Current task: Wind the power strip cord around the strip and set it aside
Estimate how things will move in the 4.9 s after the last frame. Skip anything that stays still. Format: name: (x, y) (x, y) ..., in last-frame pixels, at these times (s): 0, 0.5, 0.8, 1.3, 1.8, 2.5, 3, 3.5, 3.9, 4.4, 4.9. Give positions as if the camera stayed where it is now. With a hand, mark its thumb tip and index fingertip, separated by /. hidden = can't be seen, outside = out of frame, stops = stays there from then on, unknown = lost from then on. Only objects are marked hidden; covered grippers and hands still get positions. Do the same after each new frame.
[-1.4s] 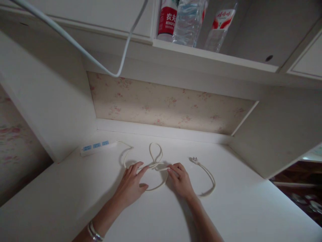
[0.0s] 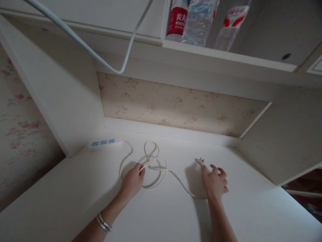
left hand: (143, 169)/(143, 169) (144, 170)/(146, 166) (149, 169)/(148, 168) (150, 181)/(150, 170) (152, 186)/(150, 169) (152, 172)/(151, 164) (160, 179)/(162, 169) (167, 191)/(171, 181) (164, 190)/(167, 178) (162, 187)/(166, 181) (154, 190)/(158, 192)
right hand: (205, 168)/(210, 165) (206, 164)/(203, 166) (203, 165)/(202, 170) (201, 162)/(201, 164) (188, 164)/(188, 163) (168, 174)/(164, 172) (169, 179)/(166, 176) (166, 180)/(168, 164) (169, 181)/(169, 163) (167, 182)/(161, 176) (174, 167)/(172, 161)

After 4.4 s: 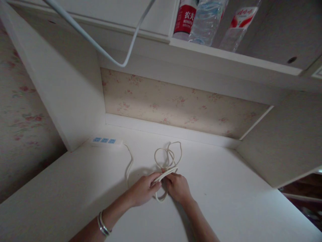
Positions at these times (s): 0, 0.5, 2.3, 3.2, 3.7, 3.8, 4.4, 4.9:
white power strip with cord: (105, 141) (103, 142) (106, 141) (104, 143) (105, 149) (106, 152) (137, 164) (137, 177)
left hand: (162, 184)/(166, 178) (154, 187)/(157, 189) (167, 166)/(165, 168) (114, 149)/(111, 139) (109, 155)/(102, 151) (110, 156)/(104, 152) (143, 172)/(141, 158) (140, 188)/(147, 173)
right hand: (167, 180)/(160, 173) (174, 165)/(172, 159) unknown

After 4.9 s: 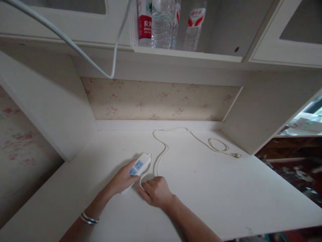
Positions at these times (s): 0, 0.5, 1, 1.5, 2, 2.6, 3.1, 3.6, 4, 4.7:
white power strip with cord: (135, 170) (134, 172) (127, 171) (134, 182) (135, 181) (129, 171) (129, 166) (147, 181) (151, 183) (143, 165)
left hand: (137, 176)/(142, 164) (135, 177)/(137, 161) (131, 172)/(130, 159) (138, 186)/(139, 172) (137, 184)/(136, 175) (128, 170)/(120, 153) (127, 168)/(126, 152) (144, 185)/(152, 166) (148, 190)/(153, 181) (142, 169)/(141, 156)
right hand: (140, 190)/(145, 191) (134, 194)/(136, 190) (118, 197)/(121, 193) (137, 162)/(147, 155) (137, 149)/(144, 152) (144, 158)/(148, 162) (149, 169)/(155, 172) (141, 147)/(150, 153) (130, 157)/(142, 162) (155, 156)/(158, 163)

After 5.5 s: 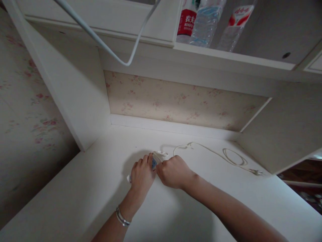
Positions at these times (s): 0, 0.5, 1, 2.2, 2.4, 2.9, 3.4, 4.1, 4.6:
white power strip with cord: (153, 164) (163, 178) (161, 176) (148, 163) (148, 162) (150, 164) (163, 184) (161, 179) (153, 165)
left hand: (153, 165)/(152, 155) (162, 184)/(165, 174) (164, 183)/(165, 170) (154, 165)/(146, 149) (154, 166)/(148, 149) (149, 167)/(148, 155) (161, 188)/(163, 181) (160, 191)/(163, 178) (155, 170)/(152, 153)
right hand: (161, 170)/(162, 172) (151, 151)/(157, 156) (165, 146)/(167, 156) (163, 176)/(162, 173) (166, 173)/(165, 173) (164, 181)/(167, 185) (153, 164)/(161, 167) (164, 152)/(168, 158) (174, 169)/(174, 174)

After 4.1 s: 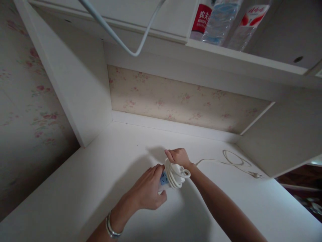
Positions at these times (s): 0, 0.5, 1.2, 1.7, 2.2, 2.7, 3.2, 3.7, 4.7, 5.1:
white power strip with cord: (164, 179) (155, 164) (161, 170) (167, 184) (148, 158) (149, 159) (167, 184) (160, 171) (161, 174) (162, 175)
left hand: (163, 190)/(166, 178) (158, 170)/(155, 152) (158, 175)/(161, 162) (167, 193)/(172, 176) (155, 163)/(148, 151) (149, 163)/(146, 155) (168, 193)/(169, 180) (162, 177)/(160, 165) (161, 176)/(161, 166) (164, 179)/(164, 171)
right hand: (166, 152)/(170, 157) (176, 169)/(176, 174) (167, 170)/(172, 173) (161, 152)/(167, 157) (167, 160)/(170, 165) (166, 167)/(172, 171) (157, 151)/(164, 156) (169, 161)/(172, 165) (160, 162)/(167, 163) (148, 154)/(155, 154)

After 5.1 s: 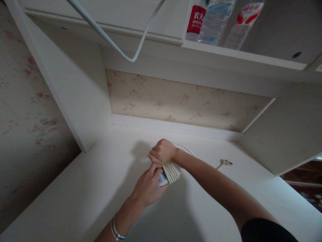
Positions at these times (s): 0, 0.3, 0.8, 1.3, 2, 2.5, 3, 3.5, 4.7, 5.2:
white power strip with cord: (164, 177) (166, 183) (145, 160) (152, 163) (163, 175) (153, 170) (166, 184) (157, 167) (164, 177) (169, 186)
left hand: (165, 182)/(165, 173) (169, 190)/(167, 179) (151, 162)/(145, 157) (155, 168)/(148, 157) (162, 180)/(164, 170) (152, 177)/(154, 167) (163, 192)/(171, 177) (158, 173)/(156, 157) (162, 180)/(166, 171) (169, 191)/(174, 183)
right hand: (148, 157)/(156, 156) (154, 151)/(161, 155) (169, 166)/(173, 172) (182, 165)/(186, 173) (164, 161)/(172, 164) (151, 154)/(160, 155) (153, 149)/(161, 153) (170, 156)/(172, 160) (153, 152)/(161, 154) (165, 146)/(170, 154)

